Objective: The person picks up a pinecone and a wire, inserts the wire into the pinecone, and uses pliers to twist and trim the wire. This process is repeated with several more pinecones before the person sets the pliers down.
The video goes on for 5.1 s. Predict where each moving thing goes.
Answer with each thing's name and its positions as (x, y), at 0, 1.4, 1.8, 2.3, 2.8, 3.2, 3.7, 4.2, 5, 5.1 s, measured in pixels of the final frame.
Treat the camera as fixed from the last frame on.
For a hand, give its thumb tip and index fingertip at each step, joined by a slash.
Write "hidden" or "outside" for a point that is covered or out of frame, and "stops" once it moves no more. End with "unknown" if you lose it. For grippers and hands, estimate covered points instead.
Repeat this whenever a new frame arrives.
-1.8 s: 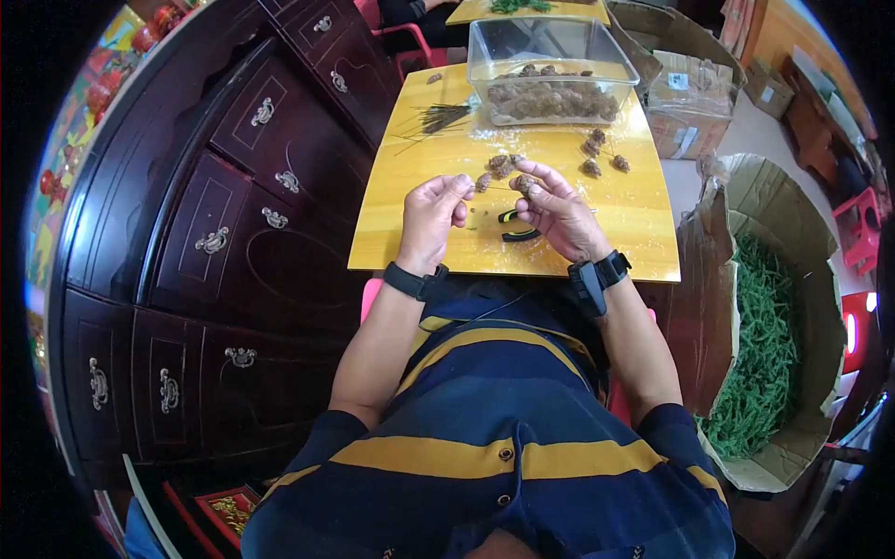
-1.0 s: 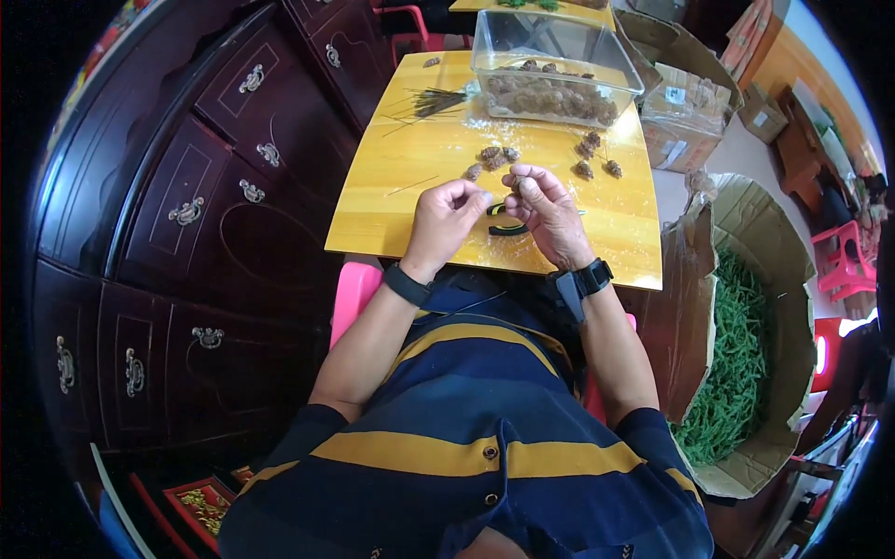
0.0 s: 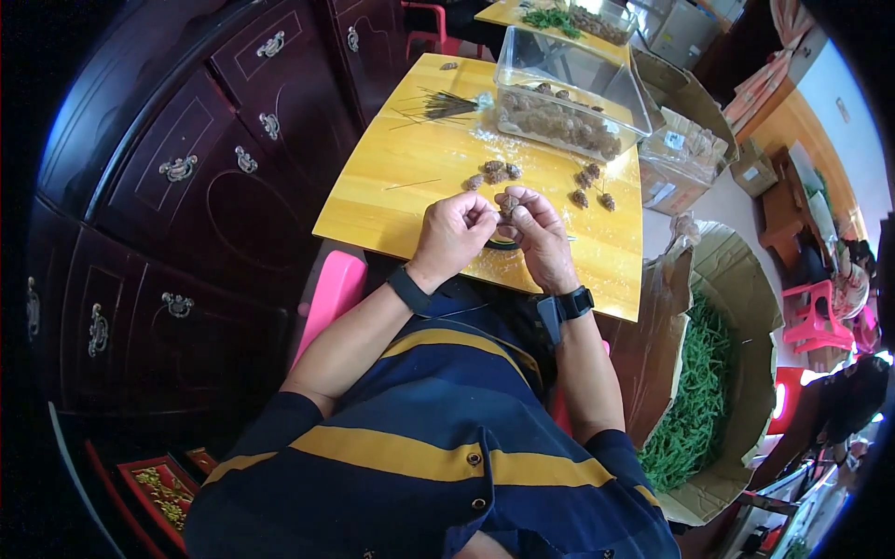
small brown pinecone: (508, 205) (507, 209) (506, 213) (510, 217) (509, 223) (505, 229) (500, 232) (509, 225) stops
right hand: (520, 208)/(511, 190) (519, 211)/(513, 195) (520, 207)/(508, 197) (524, 208)/(512, 203) (523, 213)/(508, 211) (517, 216)/(503, 214) (510, 220)/(502, 219) (519, 214)/(510, 211) (524, 212)/(518, 216) (523, 214)/(517, 217)

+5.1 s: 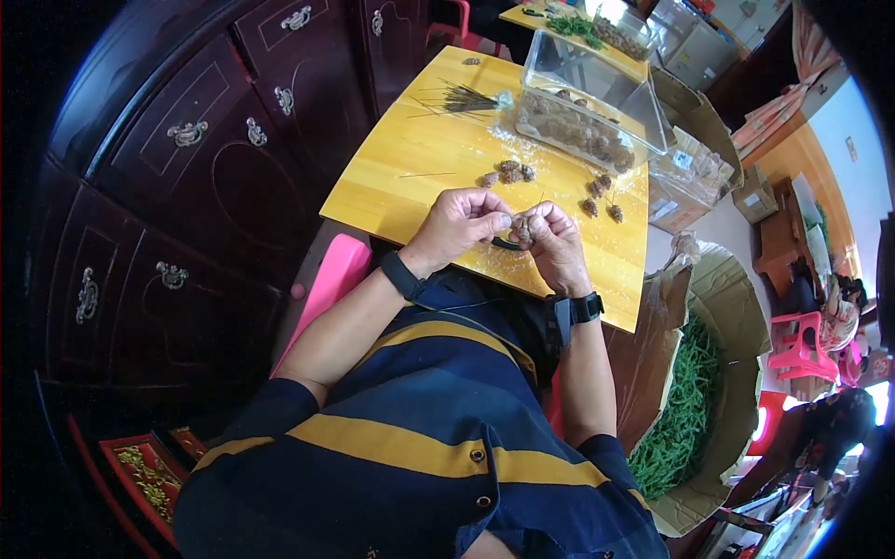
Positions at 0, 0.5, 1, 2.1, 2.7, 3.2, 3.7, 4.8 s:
small brown pinecone: (523, 226) (518, 235) (508, 224) (510, 226) (502, 234) (501, 226) stops
thin dark wire: (516, 212) (524, 209) (508, 201) (505, 211) stops
left hand: (506, 223)/(508, 220) (509, 223)/(511, 227) (500, 220)/(500, 221) (499, 222)/(498, 223) (501, 214)/(501, 215) stops
right hand: (536, 217)/(530, 220) (528, 224)/(521, 225) (514, 218)/(509, 221) (524, 215)/(515, 212) (513, 223)/(509, 218) (514, 222)/(509, 218) (496, 232)/(498, 220) (501, 227)/(496, 228)

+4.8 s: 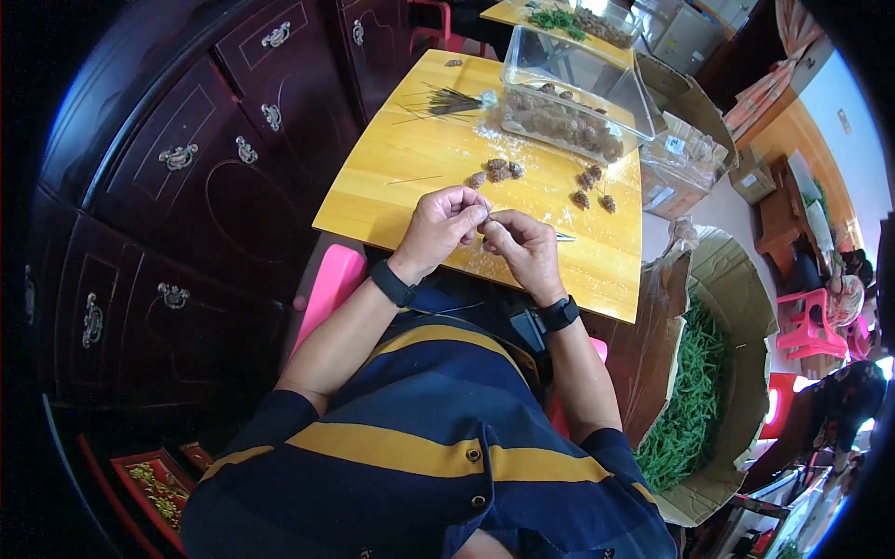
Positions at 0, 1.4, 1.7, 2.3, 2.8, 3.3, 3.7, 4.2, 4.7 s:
small brown pinecone: (485, 224) (497, 229) (496, 234) (500, 244) (495, 244) (497, 243) (487, 231) (541, 200) (573, 191)
thin dark wire: (491, 212) (509, 199) (495, 201) (494, 220) (484, 216) (491, 219) (478, 221) (539, 182) (571, 180)
yellow and black pliers: (515, 239) (515, 239) (515, 239) (515, 239) (515, 239) (515, 239) (515, 239) (515, 239) (558, 234)
left hand: (484, 210)/(489, 210) (487, 203)/(489, 210) (486, 215)/(488, 218) (487, 231)/(484, 232) (480, 221)/(475, 224) (487, 228)/(483, 232) (471, 224)/(468, 230) (516, 191)/(517, 187) (517, 255)/(522, 224)
right hand: (491, 226)/(486, 227) (513, 219)/(499, 213) (512, 222)/(499, 217) (511, 233)/(503, 231) (495, 228)/(488, 227) (502, 228)/(486, 237) (480, 240)/(481, 226) (534, 204)/(532, 198) (566, 195)/(569, 189)

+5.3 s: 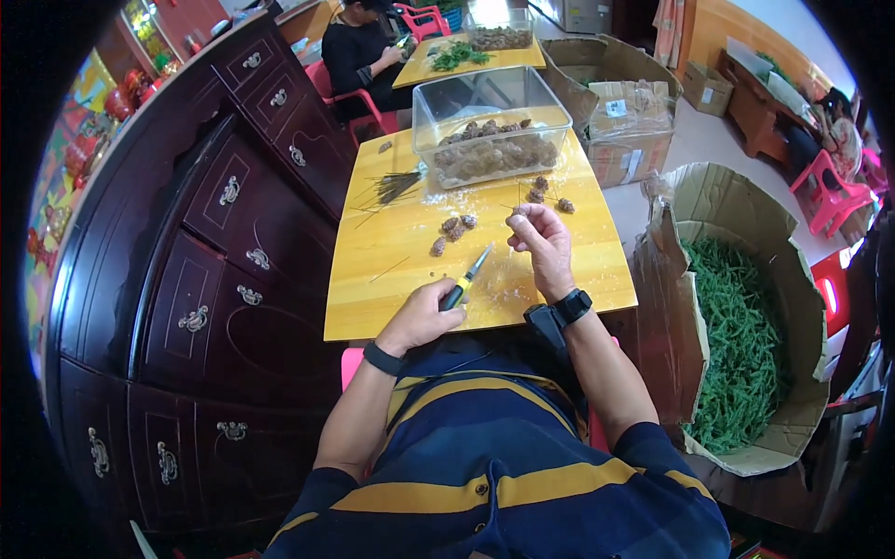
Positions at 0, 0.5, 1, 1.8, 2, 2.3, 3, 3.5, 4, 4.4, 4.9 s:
small brown pinecone: (517, 215) (506, 225) (499, 238) (503, 250) (502, 250) (500, 250) (494, 248) (494, 251) hidden hidden hidden
thin dark wire: (517, 198) (502, 209) (487, 219) (495, 242) (492, 241) (488, 238) (479, 233) (481, 236) (517, 211) (555, 195) hidden
yellow and black pliers: (463, 282) (458, 263) (457, 265) (459, 280) (446, 281) (454, 278) (449, 281) (449, 284) (450, 287) (484, 295) (506, 280)
left hand: (465, 310)/(460, 302) (449, 291)/(446, 264) (447, 289)/(446, 257) (459, 297)/(454, 277) (445, 299)/(437, 284) (454, 296)/(445, 283) (459, 299)/(449, 288) (462, 301)/(452, 288) (464, 304)/(452, 293) (495, 305)/(481, 289) (521, 287)/(507, 268)
right hand: (517, 220)/(517, 213) (505, 229)/(503, 222) (495, 240)/(491, 239) (504, 246)/(498, 256) (485, 248)/(485, 246) (484, 253)/(492, 246) (495, 242)/(487, 255) (489, 251)/(490, 258) (519, 226)/(517, 230) (560, 204)/(571, 205) (548, 200)/(565, 195)

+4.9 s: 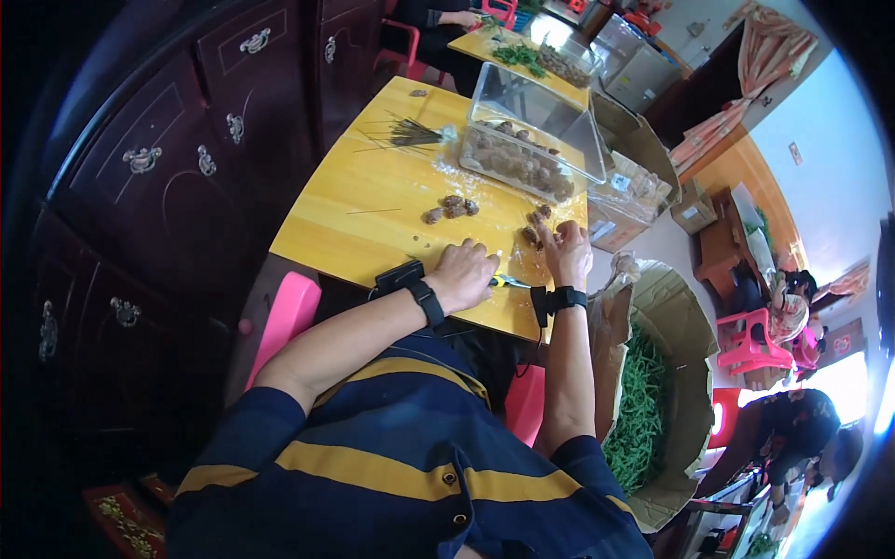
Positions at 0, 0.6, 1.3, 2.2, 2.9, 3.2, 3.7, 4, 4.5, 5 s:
yellow and black pliers: (499, 281) (470, 280) stops
small brown pinecone: (471, 207) (471, 205) (502, 227) (491, 239) (477, 250) (476, 250) (466, 253) stops
thin dark wire: (372, 211) (372, 211) (327, 188) (396, 200) (464, 254) (464, 254) (460, 253) stops
left hand: (490, 290)/(486, 268) (341, 202)/(310, 171) (311, 199)/(308, 204) (382, 199)/(375, 207) (453, 252)/(439, 260) (450, 254)/(435, 260) (454, 255)/(442, 260) stops
right hand: (546, 228)/(560, 232) (468, 204)/(473, 195) (513, 222)/(507, 218) (496, 244)/(491, 229) (478, 252)/(472, 237) (482, 244)/(471, 236) (477, 244)/(461, 239) stops

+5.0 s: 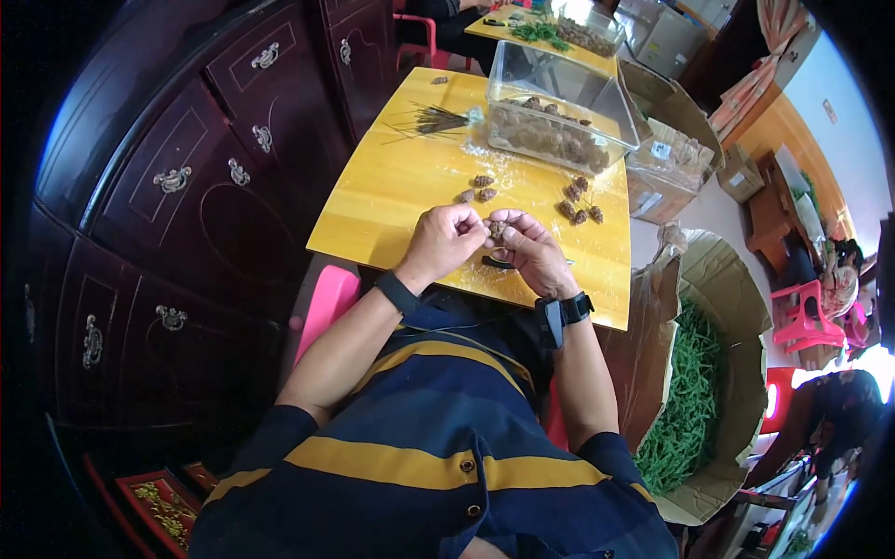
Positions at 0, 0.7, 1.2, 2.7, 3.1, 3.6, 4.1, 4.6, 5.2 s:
small brown pinecone: (498, 231) (498, 229) (498, 232) (507, 234) (508, 242) (489, 253) (484, 256) (482, 257) (478, 247)
thin dark wire: (488, 226) (492, 232) (493, 237) (496, 231) (499, 229) (492, 229) (485, 238) (481, 245) (473, 238)
left hand: (482, 229)/(476, 235) (484, 232)/(477, 239) (486, 232)/(477, 238) (486, 232)/(481, 234) (487, 230)/(480, 225) (478, 238)/(480, 220) (480, 247)/(487, 231) (476, 251)/(478, 247) (468, 237)/(470, 236)
right hand: (509, 229)/(496, 217) (508, 232)/(497, 218) (507, 232)/(496, 219) (517, 223)/(503, 220) (510, 232)/(496, 230) (496, 242)/(476, 242) (491, 246)/(473, 253) (490, 245)/(475, 254) (486, 248)/(481, 244)

